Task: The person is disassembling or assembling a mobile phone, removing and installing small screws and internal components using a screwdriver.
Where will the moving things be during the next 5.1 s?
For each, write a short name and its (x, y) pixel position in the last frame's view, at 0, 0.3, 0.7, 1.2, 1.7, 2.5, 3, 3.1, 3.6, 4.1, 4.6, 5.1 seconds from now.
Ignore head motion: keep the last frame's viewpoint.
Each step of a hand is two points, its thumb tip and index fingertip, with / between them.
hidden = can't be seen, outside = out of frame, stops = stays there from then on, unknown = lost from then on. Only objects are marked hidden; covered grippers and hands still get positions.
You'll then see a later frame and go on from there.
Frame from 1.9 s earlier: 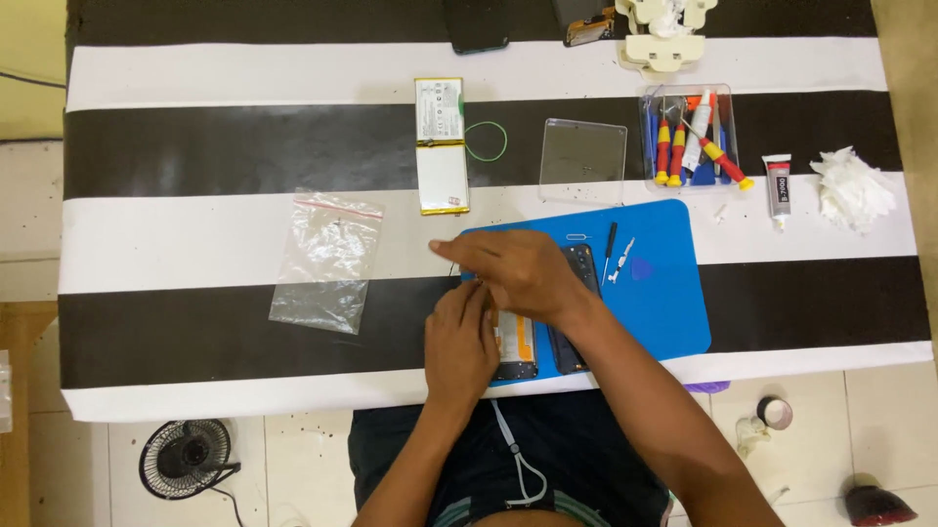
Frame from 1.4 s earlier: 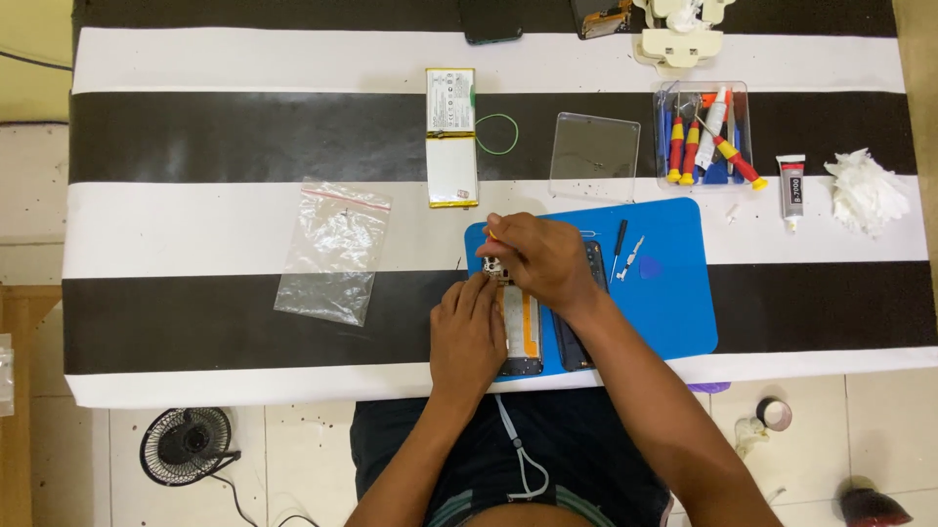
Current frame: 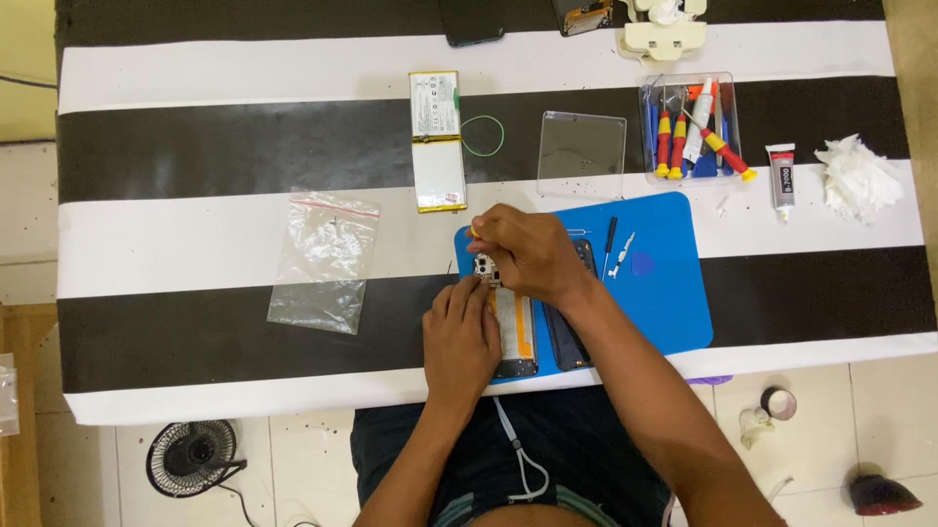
red and yellow screwdriver: (476, 239) (478, 237) (483, 236) (484, 238) (473, 247) (473, 243) (481, 234) (475, 239) (461, 243) (450, 252) (480, 235) (498, 244)
left hand: (485, 307)/(487, 284) (486, 307)/(487, 284) (485, 307)/(487, 284) (486, 306)/(486, 282) (485, 308)/(487, 285) (486, 305)/(489, 285) (486, 304)/(489, 284) (486, 305)/(489, 284) (488, 306)/(488, 291) (381, 247)/(322, 210) (383, 231)/(333, 199) (467, 175)/(417, 135)
right hand: (467, 239)/(475, 237) (468, 237)/(476, 230) (473, 240)/(482, 238) (475, 239)/(490, 241) (472, 243)/(477, 252) (468, 251)/(475, 247) (473, 239)/(480, 240) (469, 243)/(477, 241) (465, 243)/(461, 256) (455, 256)/(448, 245) (473, 236)/(476, 234) (487, 247)/(495, 252)

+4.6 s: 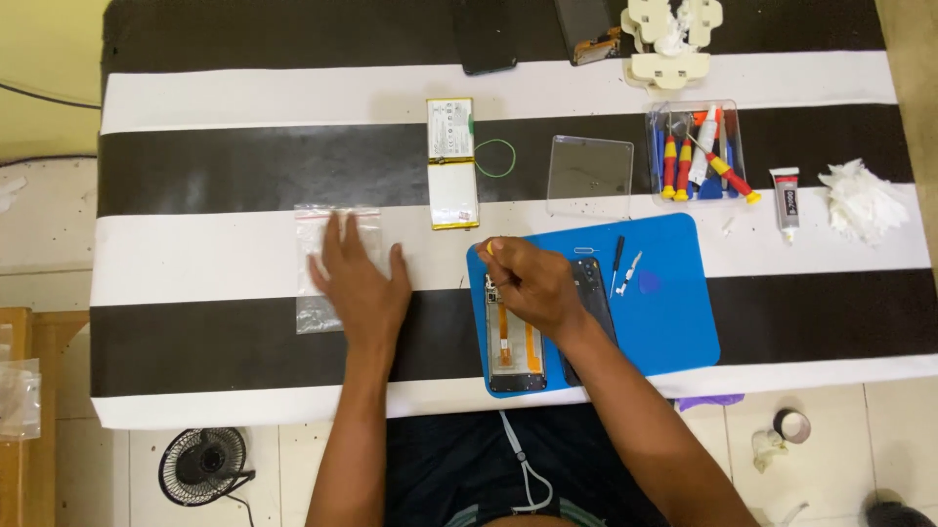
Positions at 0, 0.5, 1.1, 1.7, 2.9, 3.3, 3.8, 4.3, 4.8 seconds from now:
red and yellow screwdriver: (491, 252) (508, 261) (531, 268) (708, 287) (702, 311) (711, 284) (709, 284) (708, 282) (694, 269)
plain white battery with yellow edges: (453, 195) (456, 185) (430, 189) (418, 195) stops
printed battery with green tab: (450, 129) (450, 129) (450, 129) (452, 126) (360, 117) (358, 117) (335, 110) (342, 115) (342, 115)
green rubber band: (495, 158) (495, 158) (495, 158) (494, 157) (391, 141) (389, 142) (388, 145) (380, 151) (369, 151)
left hand: (397, 248)/(351, 217) (478, 194)/(431, 157) (449, 197)/(400, 155) (467, 148)/(419, 102) (371, 153)/(339, 128) (374, 149)/(344, 124) (353, 136)/(309, 115) (377, 168)/(378, 169) (539, 195)/(544, 187)
right hand: (484, 253)/(487, 251) (497, 264)/(505, 268) (523, 271)/(524, 271) (714, 265)/(728, 248) (705, 270)/(723, 257) (699, 270)/(719, 256) (698, 269)/(716, 255) (698, 268)/(715, 254) (687, 226)/(687, 206)

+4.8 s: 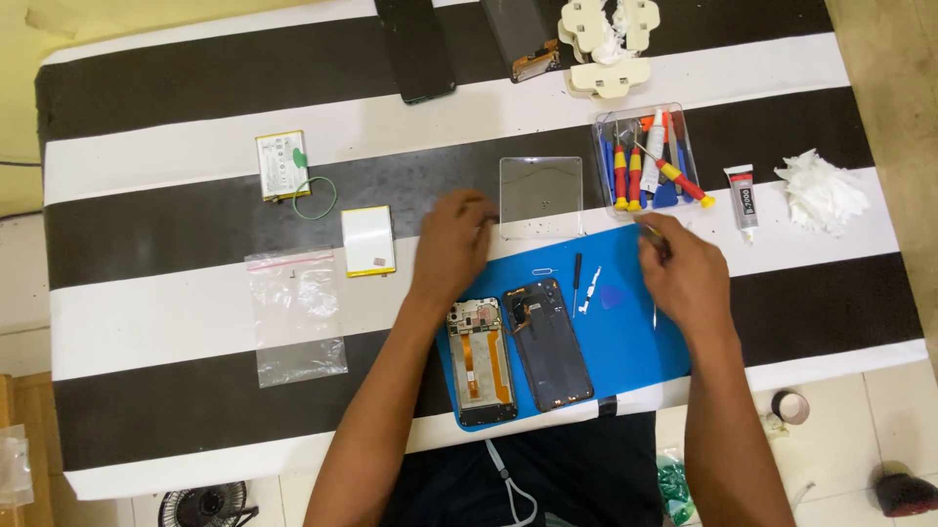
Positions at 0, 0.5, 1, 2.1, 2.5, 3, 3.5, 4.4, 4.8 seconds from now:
red and yellow screwdriver: (652, 285) hidden hidden (643, 281) (658, 281) (645, 274) (680, 304) (579, 370) (561, 362)
clear plastic lid: (541, 198) (502, 183) (496, 184) stops
clear plastic tool box: (646, 158) (638, 165) (591, 177) (586, 177) (588, 170) stops
white glue tube: (654, 152) (647, 161) (598, 171) (597, 169) (601, 165) (612, 140) stops
black phone panel: (548, 344) (548, 344) (548, 344) (548, 344) (548, 344) (548, 344) (548, 344) (548, 344) (527, 341)
metal tweezers: hidden hidden hidden (602, 226) (609, 221) (599, 226) (659, 246) (555, 359) (542, 352)
left hand: (490, 224)/(495, 215) (468, 217)/(468, 214) (464, 227)/(463, 211) (457, 229)/(460, 212) stops
right hand: (640, 243)/(640, 221) (624, 229)/(618, 213) (585, 247)/(573, 237) (610, 233)/(596, 222) (616, 227)/(601, 214) (600, 229)/(583, 207) (647, 253)/(665, 244) (557, 376)/(570, 360) (537, 364)/(553, 351)

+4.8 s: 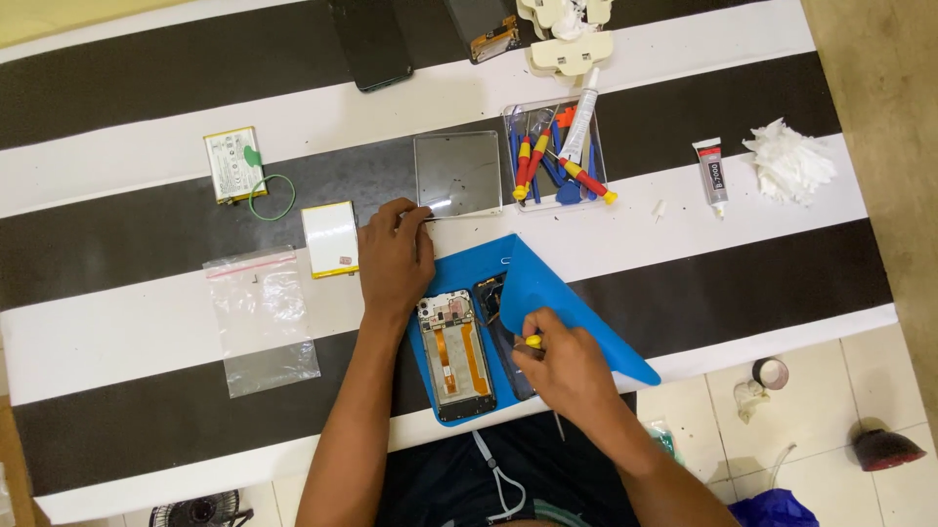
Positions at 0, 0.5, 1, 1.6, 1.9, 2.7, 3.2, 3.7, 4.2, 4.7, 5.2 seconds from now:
red and yellow screwdriver: (538, 353) (561, 350) (645, 289) (564, 356) (570, 338) (532, 375) (528, 376) (548, 347) (556, 342) (485, 330) (503, 336)
blue silicone mat: (525, 326) (527, 323) (532, 311) (522, 305) stops
opened phone with orange flex cables: (456, 356) (456, 356) (456, 356) (446, 343) stops
black phone panel: (501, 335) (515, 329) (521, 330) (509, 326) (512, 311) (480, 339) (476, 336) (493, 319) stops
metal tweezers: (519, 344) (535, 329) (636, 242) (537, 333) (539, 312) (511, 361) (507, 360) (527, 330) (539, 296) (560, 272) (552, 271)
left hand: (422, 226)/(428, 212) (400, 275)/(406, 261) (398, 281)/(404, 275) (398, 294)/(398, 278) (405, 310)/(405, 294) (470, 357)/(475, 342) (419, 308)/(419, 286) (439, 305)/(432, 277) (451, 322)/(452, 299) (488, 355)/(489, 338) (498, 367)/(496, 327)
right hand: (514, 357)/(529, 342) (536, 338)/(541, 333) (613, 243)/(624, 232) (543, 354)/(549, 340) (556, 333)/(559, 323) (509, 368)/(522, 360) (507, 372)/(519, 359) (530, 344)/(539, 333) (547, 320)/(538, 292) (552, 284)/(547, 267) (568, 299)/(566, 267)

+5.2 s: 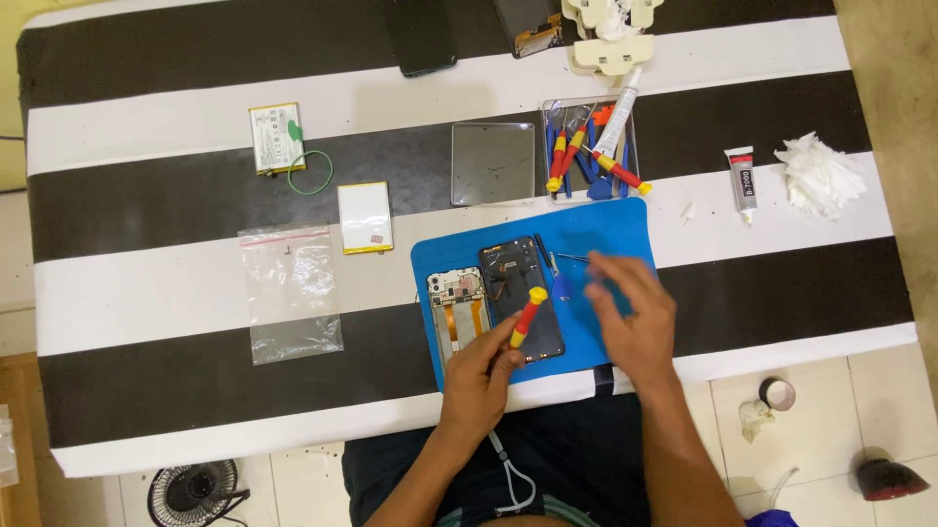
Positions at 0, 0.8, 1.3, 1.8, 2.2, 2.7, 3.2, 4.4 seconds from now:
red and yellow screwdriver: (525, 321) (593, 275) (593, 264) (586, 264) (591, 214) (552, 167) (546, 170) (554, 176)
left hand: (518, 350)/(518, 311) (433, 301)/(433, 281) (427, 282)/(429, 267) (445, 270)/(431, 270) (442, 268)/(429, 271) (442, 267)/(429, 272) (432, 264)/(429, 272) (429, 266)/(428, 272)
right hand: (591, 288)/(591, 257) (595, 277)/(633, 236) (601, 255)/(620, 226) (591, 258)/(611, 227) (594, 211)/(628, 185) (543, 170)/(571, 153) (542, 171)/(569, 153) (550, 176)/(585, 160)

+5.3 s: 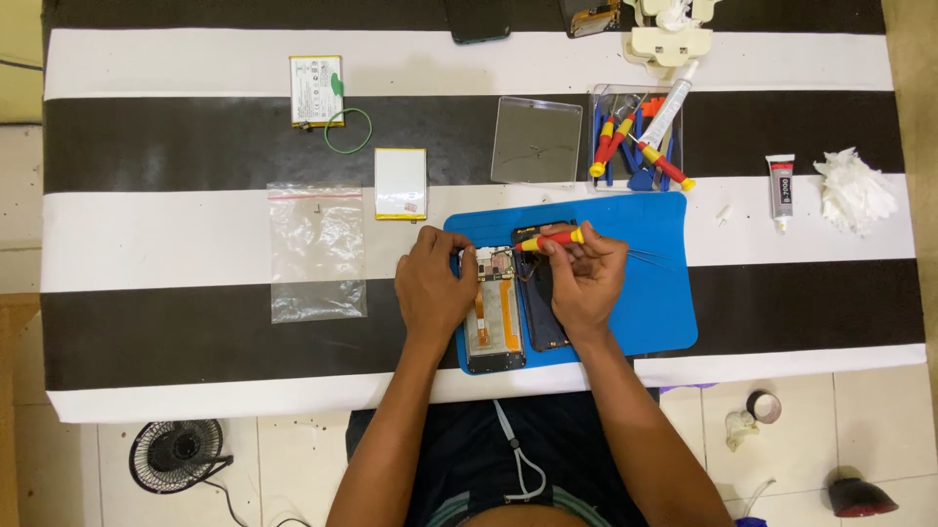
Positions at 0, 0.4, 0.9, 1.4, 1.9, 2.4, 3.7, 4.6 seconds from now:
left hand: (468, 247)/(468, 250) (469, 249)/(467, 251) (469, 247)/(467, 251) (476, 251)/(469, 249) (488, 250)/(471, 247) (479, 251)/(471, 251) stops

